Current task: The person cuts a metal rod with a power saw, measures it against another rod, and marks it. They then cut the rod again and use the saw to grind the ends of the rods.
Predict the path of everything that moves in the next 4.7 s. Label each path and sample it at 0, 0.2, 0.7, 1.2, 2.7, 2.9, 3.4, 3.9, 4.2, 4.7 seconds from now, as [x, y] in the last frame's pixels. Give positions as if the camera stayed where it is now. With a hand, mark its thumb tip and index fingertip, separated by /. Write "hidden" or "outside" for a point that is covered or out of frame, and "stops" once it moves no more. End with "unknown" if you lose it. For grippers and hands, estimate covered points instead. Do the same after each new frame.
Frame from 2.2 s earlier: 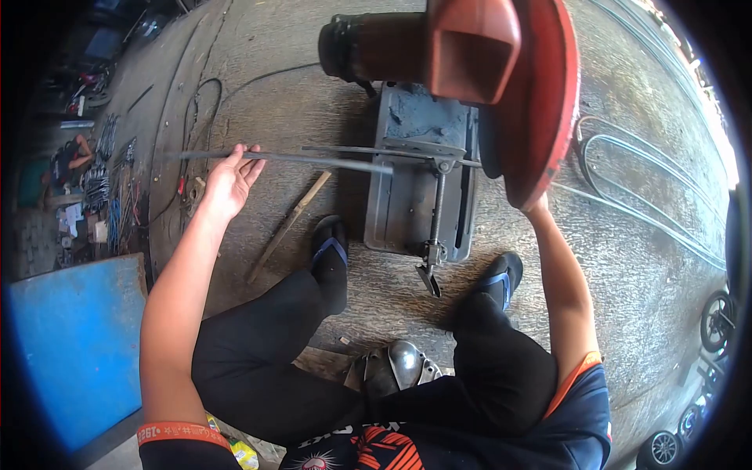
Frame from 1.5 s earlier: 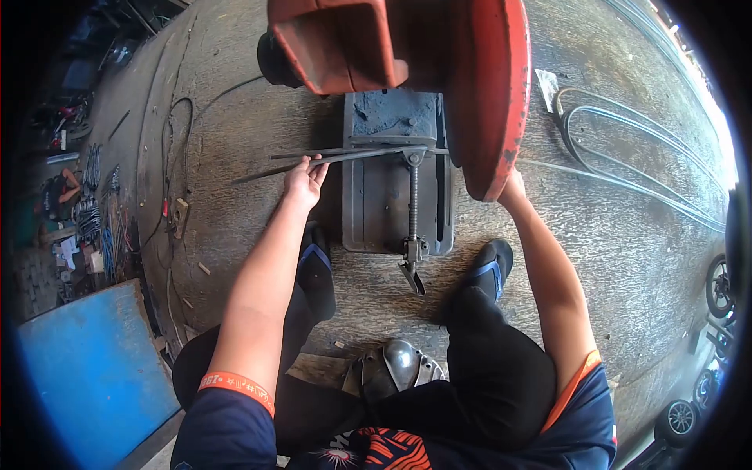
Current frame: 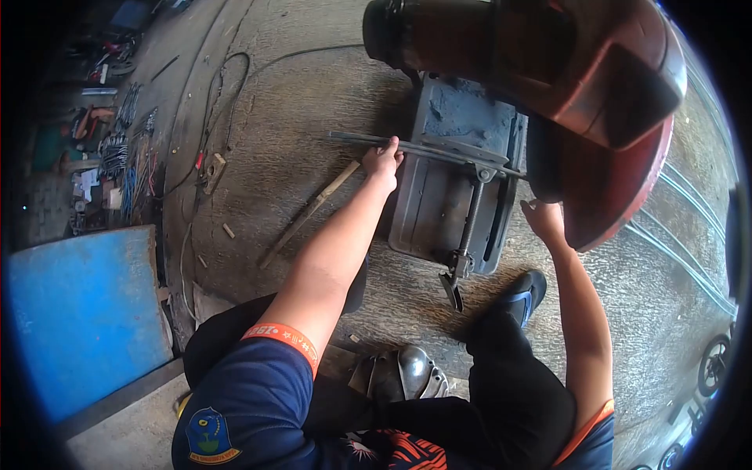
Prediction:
short metal rod: [417, 149] [417, 150] [411, 147] [411, 145] [411, 145] [411, 145] [410, 146] [408, 146] [399, 142] [367, 136]
long bent metal rod: [523, 176] [524, 177] [522, 175] [522, 176] [523, 175] [521, 174] [618, 235] stops
red chop saw: [517, 106] [517, 106] [517, 106] [517, 106] [517, 106] [517, 106] [517, 106] [532, 126] [499, 168] [491, 180]
left hand: [395, 139]/[390, 145] [388, 138]/[392, 144] [373, 134]/[379, 137] [391, 136]/[393, 142] [385, 132]/[388, 138] [383, 132]/[386, 137] [383, 132]/[387, 137] [382, 130]/[387, 137] [384, 131]/[389, 134] [396, 153]/[387, 149]
right hand: [527, 203]/[536, 186] [529, 204]/[538, 187] [537, 189]/[544, 172] [549, 183]/[555, 164] [560, 178]/[549, 169] [569, 186]/[558, 176] [646, 149]/[644, 133] [635, 91]/[636, 34] [553, 238]/[606, 180] [531, 258]/[578, 225]

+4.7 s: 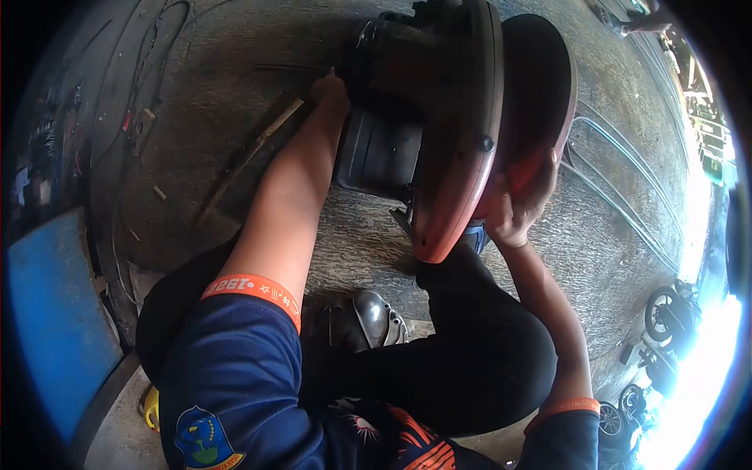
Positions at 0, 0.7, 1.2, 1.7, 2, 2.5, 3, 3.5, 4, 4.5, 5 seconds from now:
short metal rod: [317, 70] [312, 70] hidden hidden hidden [302, 71] [305, 95] [253, 141] [243, 166] stops
red chop saw: [452, 112] [454, 106] [448, 94] [450, 92] [444, 92] [456, 112] [457, 112] [455, 113] [451, 118] [446, 103] [453, 129]
left hand: [345, 89]/[334, 86] [343, 73]/[347, 73] [323, 136]/[329, 134] [301, 158]/[306, 155] [298, 158]/[302, 154] [344, 98]/[343, 96] [292, 87]/[292, 92] [233, 135]/[241, 138] [325, 171]/[324, 172] [407, 220]/[408, 217] [410, 245]/[412, 254]
right hand: [506, 179]/[554, 149] [505, 181]/[547, 149] [507, 195]/[543, 169] [504, 199]/[551, 178] [508, 194]/[537, 168] [503, 183]/[534, 157] [504, 183]/[537, 158] [503, 182]/[536, 159] [502, 195]/[557, 157] [495, 201]/[558, 169] [499, 200]/[558, 173]

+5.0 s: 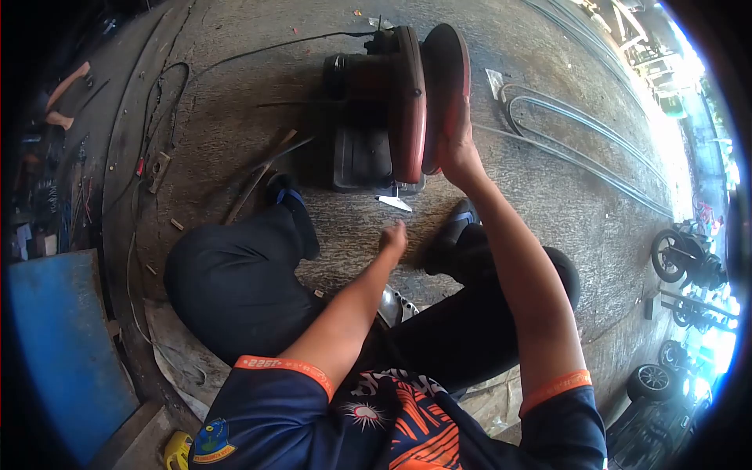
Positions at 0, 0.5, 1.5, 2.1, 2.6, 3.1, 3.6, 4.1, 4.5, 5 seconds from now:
left hand: [402, 226]/[406, 235] [412, 237]/[409, 242] [388, 198]/[390, 197] [371, 200]/[374, 199] [380, 191]/[386, 196] [372, 204]/[385, 206] [387, 196]/[399, 194] [403, 197]/[406, 199] [409, 195]/[402, 192] [397, 193]/[394, 195]
right hand: [444, 135]/[469, 97] [443, 133]/[467, 97] [441, 135]/[467, 98] [439, 134]/[466, 98] [441, 136]/[466, 99] [444, 134]/[467, 100] [440, 133]/[466, 99] [439, 133]/[464, 100] [438, 132]/[463, 99] [466, 162]/[478, 155]

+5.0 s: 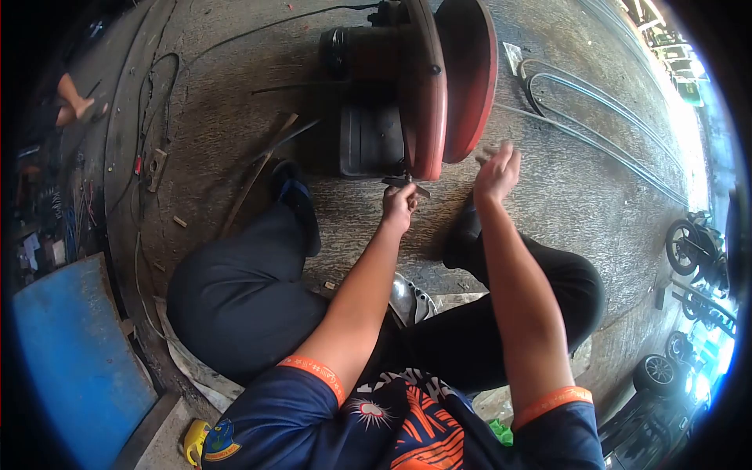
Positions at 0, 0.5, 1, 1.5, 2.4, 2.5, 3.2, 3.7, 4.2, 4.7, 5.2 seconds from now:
red chop saw: [416, 80] [415, 86] [411, 80] [410, 72] [419, 49] [419, 49] [420, 49] [401, 63] [396, 69] [407, 57] [420, 49]
left hand: [411, 182]/[407, 183] [376, 180]/[389, 183] [395, 85]/[398, 81] [452, 101]/[427, 82] [485, 24]/[468, 31] [485, 24]/[468, 33] [482, 28]/[467, 32] [372, 162]/[364, 161] [398, 191]/[397, 178] [381, 37]/[388, 32] [478, 34]/[465, 29]
right hand: [488, 151]/[500, 143] [420, 188]/[423, 192] [424, 185]/[412, 187] [431, 175]/[410, 178] [432, 180]/[397, 183] [433, 179]/[399, 182] [436, 179]/[404, 177] [436, 178]/[432, 179] [432, 185]/[432, 183] [435, 186]/[416, 173] [422, 186]/[399, 176]

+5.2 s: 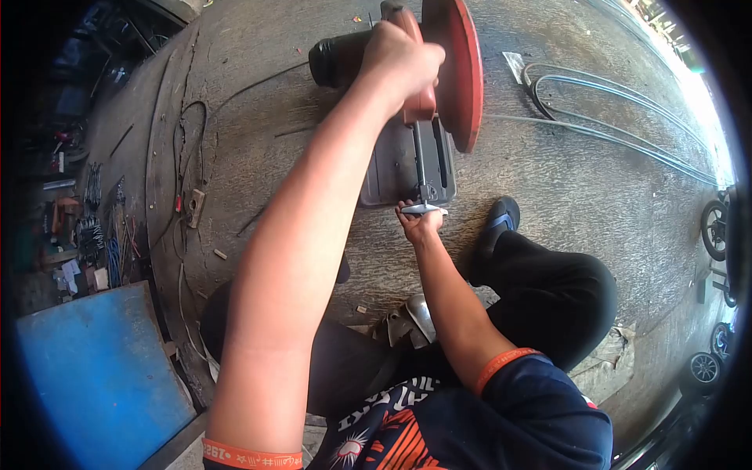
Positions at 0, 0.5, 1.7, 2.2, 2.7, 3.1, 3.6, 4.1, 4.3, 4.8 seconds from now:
red chop saw: [405, 80] [410, 60] [407, 65] [409, 82] [413, 95] [415, 96] [415, 100] [415, 101] [411, 97] [405, 100]
left hand: [433, 59]/[423, 56] [421, 8]/[413, 11] [425, 32]/[419, 37] [431, 67]/[420, 76] [437, 107]/[424, 123] [439, 118]/[427, 135] [438, 134]/[428, 140] [436, 142]/[420, 136] [441, 153]/[425, 144] [435, 153]/[419, 141]
right hand: [439, 208]/[416, 201] [436, 202]/[422, 206] [448, 48]/[476, 22] [451, 47]/[464, 34] [457, 79]/[472, 52] [457, 88]/[473, 61] [460, 99]/[475, 69] [458, 105]/[475, 75] [455, 105]/[476, 77] [453, 110]/[474, 86]

